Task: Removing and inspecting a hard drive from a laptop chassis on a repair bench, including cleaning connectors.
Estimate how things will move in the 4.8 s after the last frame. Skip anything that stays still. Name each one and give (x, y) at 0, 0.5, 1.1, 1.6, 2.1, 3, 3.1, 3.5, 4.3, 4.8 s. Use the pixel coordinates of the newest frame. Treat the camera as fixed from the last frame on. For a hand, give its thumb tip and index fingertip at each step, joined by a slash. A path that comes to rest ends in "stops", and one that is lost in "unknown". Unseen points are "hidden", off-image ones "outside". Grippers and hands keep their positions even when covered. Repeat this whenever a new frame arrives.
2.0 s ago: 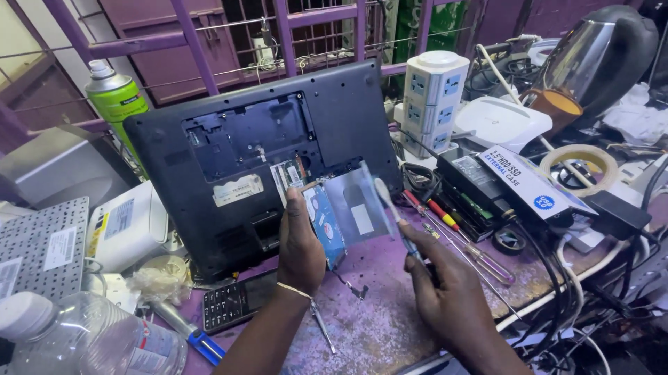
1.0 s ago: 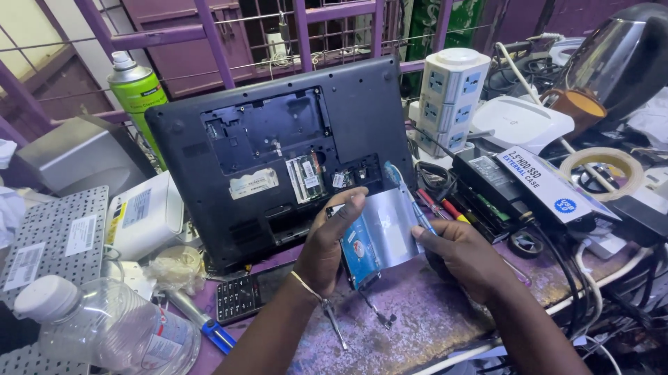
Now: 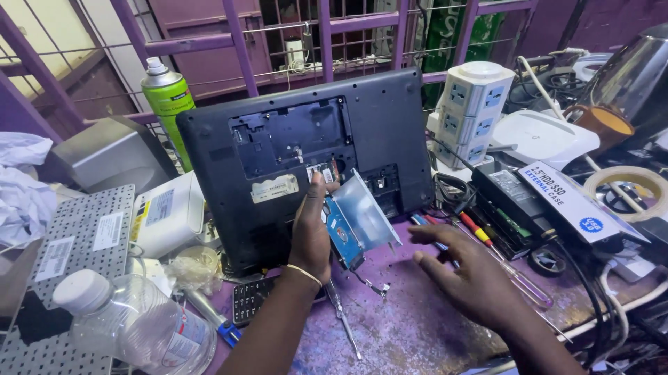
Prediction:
hard drive in metal caddy: (352, 222) (338, 234) (384, 235) (388, 237) (348, 223) (353, 236) (352, 234) (361, 229) (358, 225) (357, 225)
left hand: (314, 176)/(343, 190) (297, 187)/(336, 194) (369, 200)/(376, 195) (394, 230)/(384, 184) (367, 221)/(343, 177) (362, 232)/(354, 203) (366, 233)/(354, 204) (386, 242)/(354, 203) (379, 235)/(346, 193) (377, 238)/(345, 196)
right hand: (416, 255)/(407, 232) (357, 288)/(346, 247) (390, 259)/(386, 228) (390, 271)/(389, 232) (404, 262)/(394, 254) (384, 217)/(383, 215) (381, 213)/(382, 207) (385, 224)/(387, 215) (382, 229)/(384, 219) (380, 229)/(382, 222)

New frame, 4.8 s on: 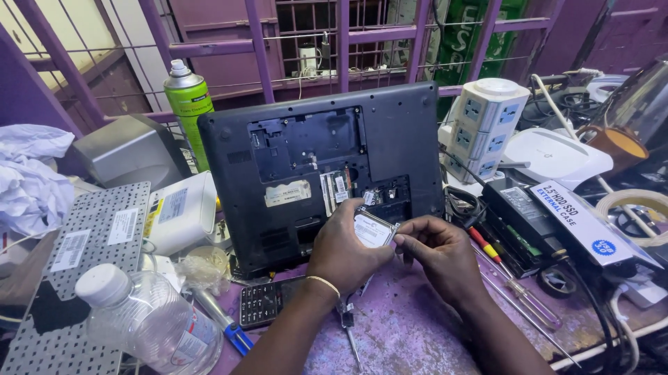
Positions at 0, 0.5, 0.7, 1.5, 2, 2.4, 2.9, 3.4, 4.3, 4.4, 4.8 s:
hard drive in metal caddy: (373, 233) (373, 235) (372, 236) (372, 246) (374, 247) (373, 243) (364, 264) (351, 252) stops
long red-handled screwdriver: (505, 295) (505, 295) (505, 295) (505, 295) (505, 295) (505, 295) (505, 295) (497, 280) (378, 128) (367, 126) (402, 105)
left hand: (394, 247)/(362, 203) (403, 253)/(369, 208) (404, 257)/(371, 206) (391, 255)/(400, 237) (394, 251)/(400, 240) (392, 248)/(399, 239) (390, 242)/(396, 246) (375, 228)/(387, 230) (367, 219)/(381, 232) stops
right hand: (396, 239)/(397, 231) (399, 238)/(403, 231) (399, 240)/(406, 230) (395, 249)/(390, 236) (396, 246)/(391, 236) (446, 230)/(438, 226) (463, 257)/(461, 239) (457, 229)/(453, 198) (478, 86)/(484, 28) (462, 89)/(468, 30) (453, 144)/(431, 115)

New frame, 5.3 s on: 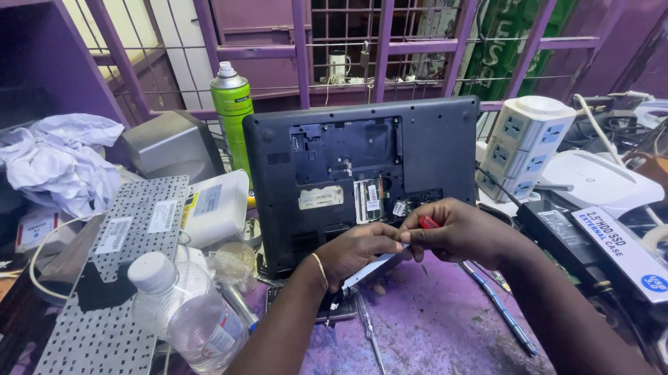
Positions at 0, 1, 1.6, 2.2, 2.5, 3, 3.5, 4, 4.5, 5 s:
long red-handled screwdriver: (430, 224) (424, 225) (568, 148) (525, 173) (530, 184) (541, 206) (534, 224) (531, 226) (529, 218) (517, 218)
left hand: (402, 248)/(406, 242) (399, 253)/(407, 250) (403, 246)/(403, 246) (401, 244)/(402, 246) (400, 245)/(403, 245) (401, 246)/(405, 248) (401, 246)/(407, 246) (398, 250)/(405, 249) (400, 249)/(406, 252) (401, 250)/(406, 256)
right hand: (403, 238)/(400, 244) (399, 248)/(399, 247) (557, 100)/(584, 84) (509, 135)/(542, 130) (496, 152)/(531, 147) (522, 187)/(516, 181) (537, 217)/(542, 198) (521, 201)/(593, 200) (523, 198)/(540, 174) (508, 192)/(567, 196)

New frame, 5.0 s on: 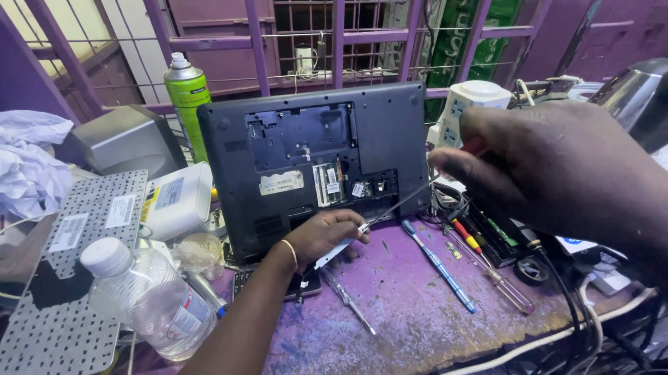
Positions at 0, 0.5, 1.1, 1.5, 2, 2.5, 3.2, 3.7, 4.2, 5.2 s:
hard drive in metal caddy: (336, 250) (336, 251) (342, 234) (344, 236) (354, 244) (382, 228) (388, 223) stops
long red-handled screwdriver: (434, 179) (435, 178) (483, 274) (505, 318) (377, 260) (404, 230) (438, 219) (432, 210) (422, 209) (419, 214)
left hand: (362, 230)/(367, 235) (360, 229)/(368, 234) (361, 213)/(369, 211) (361, 216)/(366, 207) (370, 218)/(370, 213) (375, 264)/(391, 212) (379, 213)/(384, 204) stops
right hand: (441, 163)/(491, 164) (439, 160)/(484, 172) (394, 277)/(380, 275) (390, 284)/(389, 289) (355, 266)/(339, 250) (385, 237)/(376, 224) (403, 231)/(399, 222) (398, 224)/(391, 215) (388, 222)/(386, 215) (388, 228)/(386, 216)

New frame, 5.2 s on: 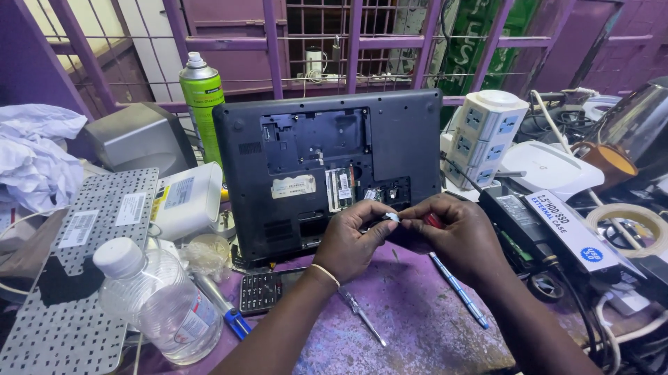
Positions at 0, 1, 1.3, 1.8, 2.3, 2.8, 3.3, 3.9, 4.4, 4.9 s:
hard drive in metal caddy: (400, 229) (396, 229) (400, 230) (405, 233) (405, 234) (414, 237) (415, 248) (414, 250) stops
long red-handled screwdriver: (433, 220) (430, 219) (433, 217) (438, 218) (439, 222) (449, 219) (555, 182) (518, 177) (499, 179) (488, 178)
left hand: (395, 218)/(397, 211) (393, 221)/(397, 213) (396, 224)/(401, 214) (398, 227)/(403, 217) (399, 227)/(403, 216) (397, 221)/(400, 211) (396, 230)/(404, 223) (393, 228)/(399, 226) stops
right hand: (401, 233)/(399, 220) (398, 228)/(397, 217) (394, 231)/(396, 217) (404, 232)/(405, 221) (408, 234)/(406, 223) (414, 224)/(412, 205) (582, 134)/(583, 120) (575, 123)/(592, 119) (546, 126)/(562, 122) (522, 124)/(541, 122)

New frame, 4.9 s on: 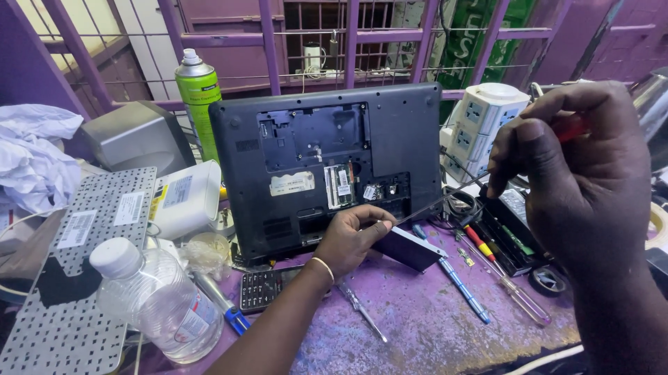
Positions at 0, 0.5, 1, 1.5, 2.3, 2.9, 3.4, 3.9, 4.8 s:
long red-handled screwdriver: (488, 175) (484, 176) (486, 177) (483, 169) (459, 174) (449, 168) (448, 173) (437, 183) (419, 196)
left hand: (391, 224)/(394, 224) (389, 224)/(394, 224) (391, 223)/(395, 224) (393, 233)/(395, 226) (394, 236)/(394, 228) (391, 234)/(390, 224) (390, 233)/(386, 223) (386, 232)/(383, 222) (384, 234)/(377, 225)
right hand: (523, 119)/(543, 116) (522, 119)/(528, 114) (526, 122)/(533, 116) (515, 150)/(511, 107) (463, 121)/(532, 163) (455, 148)/(471, 129) (445, 140)/(490, 156) (425, 157)/(482, 158) (412, 156)/(438, 139)

